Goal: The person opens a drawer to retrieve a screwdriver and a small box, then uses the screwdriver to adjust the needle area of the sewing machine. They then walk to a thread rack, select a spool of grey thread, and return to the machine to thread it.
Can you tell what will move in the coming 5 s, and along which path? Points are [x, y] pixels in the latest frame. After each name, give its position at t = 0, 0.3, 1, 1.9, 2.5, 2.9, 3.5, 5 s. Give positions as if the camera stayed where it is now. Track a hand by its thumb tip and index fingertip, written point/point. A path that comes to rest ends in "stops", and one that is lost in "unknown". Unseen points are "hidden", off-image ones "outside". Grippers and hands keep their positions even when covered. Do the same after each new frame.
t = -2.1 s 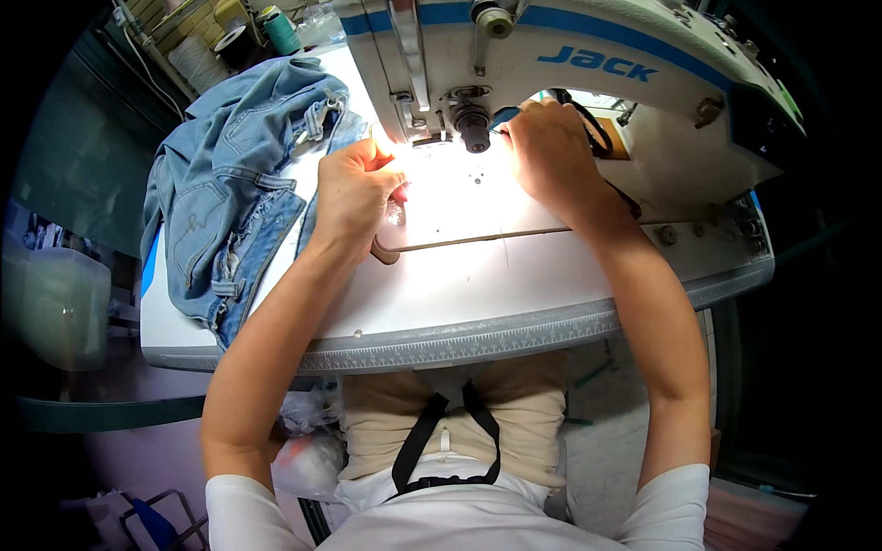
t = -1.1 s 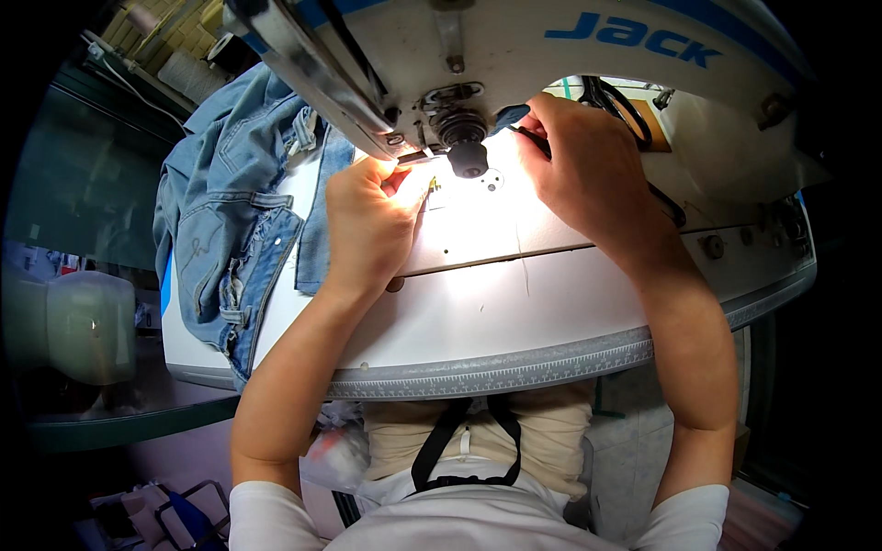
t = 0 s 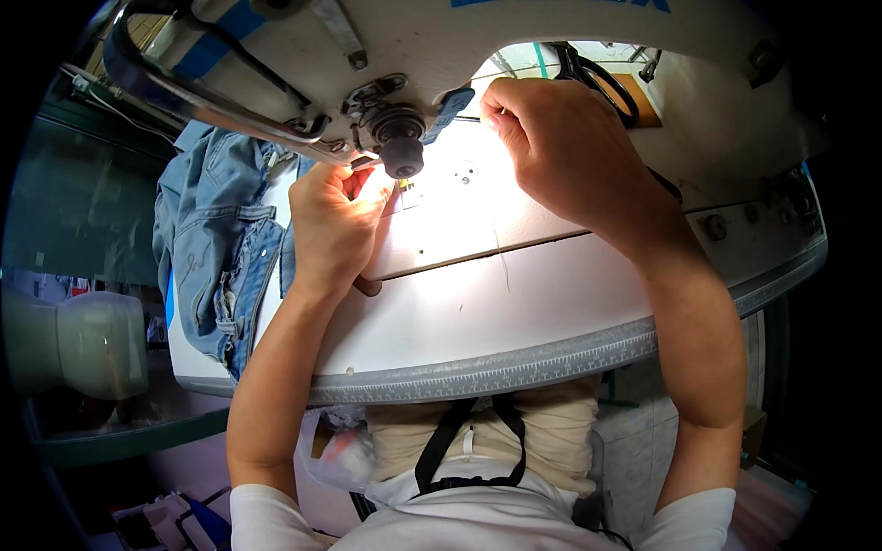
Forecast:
left hand: [387, 172]/[383, 165] [382, 179]/[380, 171] [374, 182]/[357, 194] [391, 170]/[386, 170] [388, 171]/[386, 166] [389, 168]/[383, 173] [378, 171]/[376, 165] [384, 173]/[383, 153]
right hand: [518, 128]/[510, 126] [522, 135]/[512, 131] [525, 141]/[514, 131] [514, 123]/[520, 118] [496, 128]/[504, 115] [491, 130]/[499, 116] [484, 128]/[494, 115] [480, 134]/[496, 130]

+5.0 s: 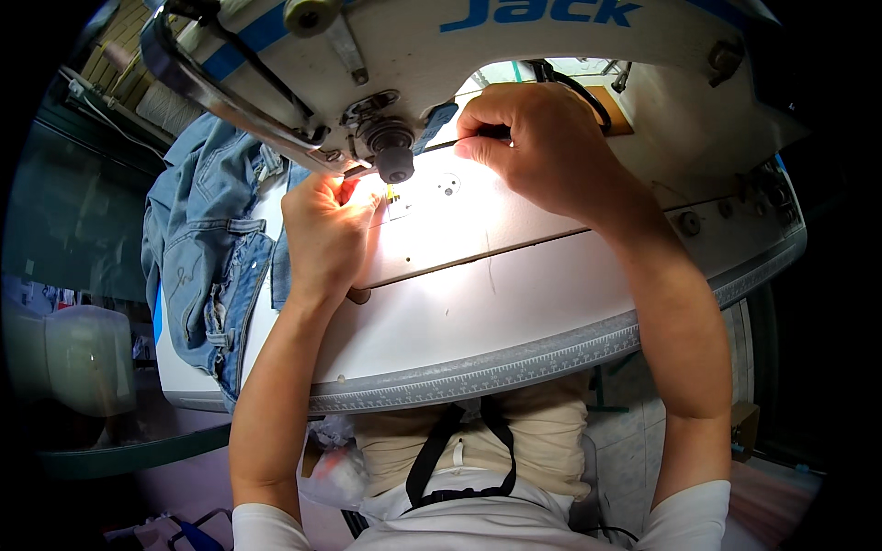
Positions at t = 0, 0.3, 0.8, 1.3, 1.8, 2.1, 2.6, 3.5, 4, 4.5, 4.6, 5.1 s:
black screwdriver: [463, 139] [461, 140] [460, 140] [440, 143] hidden hidden hidden [457, 156] stops
dark red thread snips: hidden hidden hidden hidden hidden [605, 178] [605, 178] [605, 178] [605, 178] [580, 144] [591, 146] [451, 250]
left hand: [371, 187]/[370, 168] [372, 188]/[369, 171] [372, 191]/[370, 173] [377, 190]/[372, 176] [370, 199]/[366, 165] [334, 210]/[336, 174] [327, 201]/[326, 197] [405, 194]/[413, 197] [386, 209]/[389, 210] [406, 275]/[412, 277] [410, 280]/[416, 277] [408, 267]/[414, 272]
right hand: [463, 148]/[477, 144] [461, 150]/[477, 144] [460, 149]/[472, 141] [458, 141]/[466, 136] [442, 148]/[469, 145] [453, 150]/[477, 161] [492, 144]/[480, 136] [440, 225]/[448, 221] [448, 256]/[457, 238] [602, 161]/[593, 138] [616, 155]/[607, 127] [458, 257]/[456, 229]

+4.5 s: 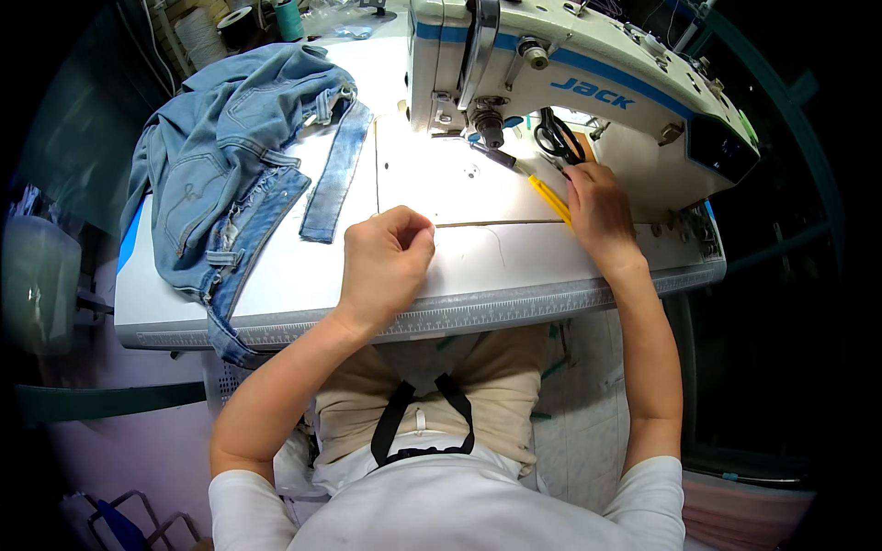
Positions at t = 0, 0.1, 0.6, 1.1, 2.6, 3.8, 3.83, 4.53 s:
black screwdriver: [489, 152] [489, 152] [489, 152] [489, 152] [495, 139] [406, 222] [400, 221] hidden
dark red thread snips: [560, 168] [568, 171] [473, 212] [559, 159] [564, 179] stops
left hand: [428, 228]/[429, 233] [429, 233]/[430, 234] [428, 224]/[428, 230] [436, 389]/[443, 383] [453, 144]/[471, 142] [381, 168]/[398, 197] [377, 165]/[396, 198] [361, 160]/[369, 150]
right hand: [573, 183]/[569, 166] [583, 179]/[581, 160] [472, 221]/[479, 198] [554, 162]/[568, 153] [497, 138]/[506, 147] [443, 265]/[443, 245] [435, 263]/[437, 246] [480, 154]/[480, 164]

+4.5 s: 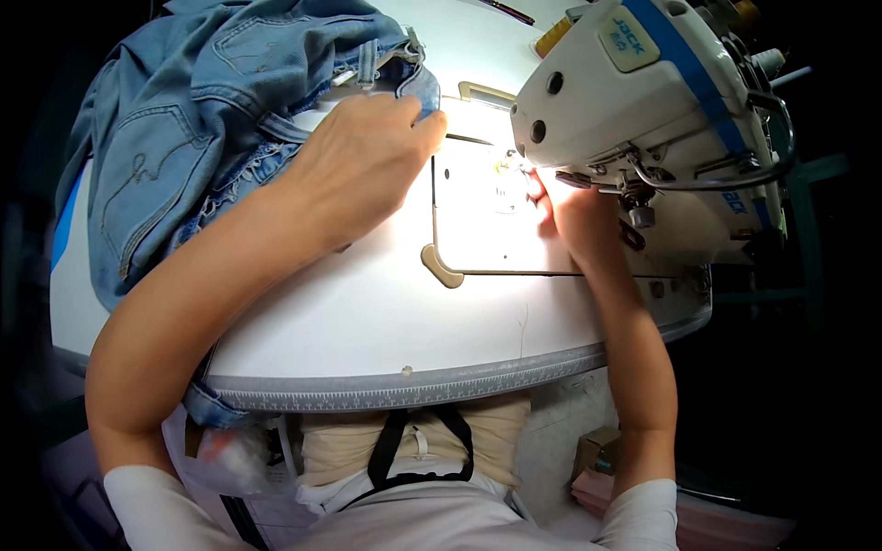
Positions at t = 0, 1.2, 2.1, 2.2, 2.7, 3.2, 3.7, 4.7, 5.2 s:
black screwdriver: hidden [465, 145] [467, 146] [465, 145] [443, 142] [454, 153] [445, 148] stops
left hand: [403, 149]/[417, 137] [406, 152]/[420, 137] [426, 153]/[424, 146] [433, 154]/[422, 149] [434, 147]/[414, 134] [434, 165]/[428, 147] [420, 157]/[416, 141] [418, 150]/[409, 151] [415, 156]/[412, 155]
right hand: [541, 173]/[536, 183] [533, 169]/[521, 178] [533, 169]/[522, 180] [531, 171]/[523, 183] [517, 182]/[524, 196] [526, 193]/[525, 196] [518, 185]/[519, 189] [512, 168]/[517, 192] [512, 172]/[523, 203]

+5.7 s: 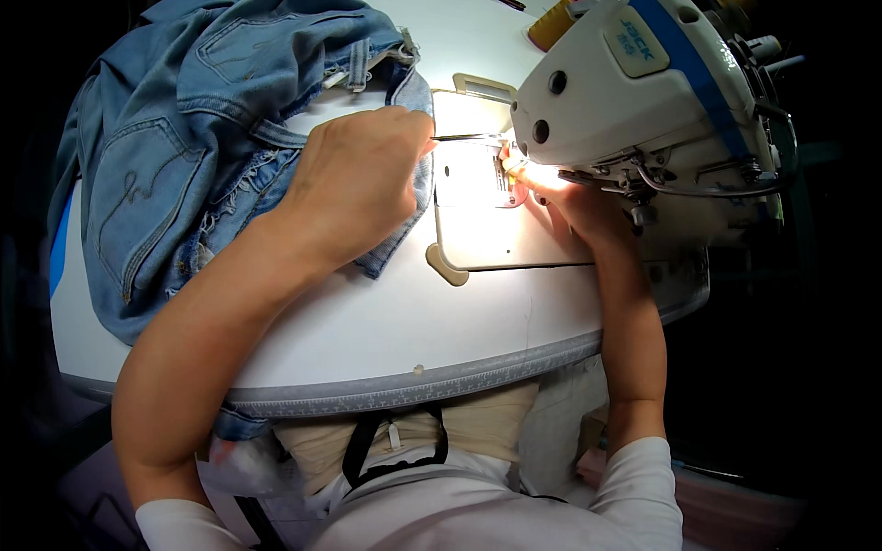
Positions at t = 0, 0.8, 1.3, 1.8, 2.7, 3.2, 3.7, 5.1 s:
black screwdriver: [444, 138] [432, 132] [425, 130] [404, 120] [427, 132] [424, 128] [419, 129] [359, 94]
left hand: [419, 146]/[408, 149] [415, 136]/[405, 131] [405, 131]/[400, 125] [387, 121]/[380, 120] [407, 130]/[393, 129] [403, 129]/[389, 128] [400, 127]/[388, 126] [347, 98]/[346, 99]
right hand: [514, 177]/[519, 175] [628, 134]/[636, 125] [595, 94]/[611, 79] [566, 115]/[566, 119] [617, 104]/[620, 104] [622, 131]/[626, 127] [618, 152]/[626, 152] [565, 190]/[584, 169]

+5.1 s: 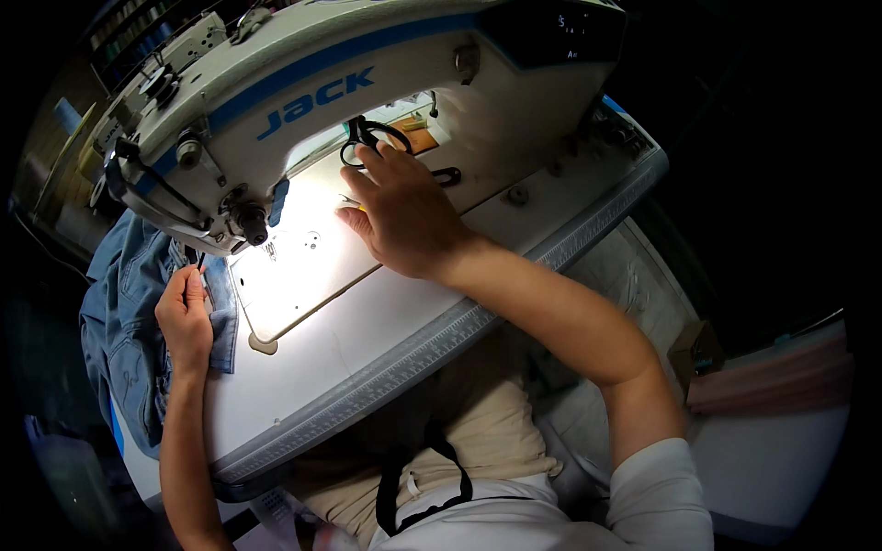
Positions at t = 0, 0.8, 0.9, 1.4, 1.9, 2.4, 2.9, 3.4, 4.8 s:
black screwdriver: [200, 263] [206, 257] [207, 257] [218, 261] stops
left hand: [192, 273]/[199, 270] [199, 268]/[207, 270] [199, 268]/[207, 270] [208, 272]/[214, 273] [208, 269]/[214, 276] [210, 268]/[215, 272] stops
right hand: [345, 210]/[356, 175] [363, 129]/[373, 121] [357, 102]/[366, 95] unknown

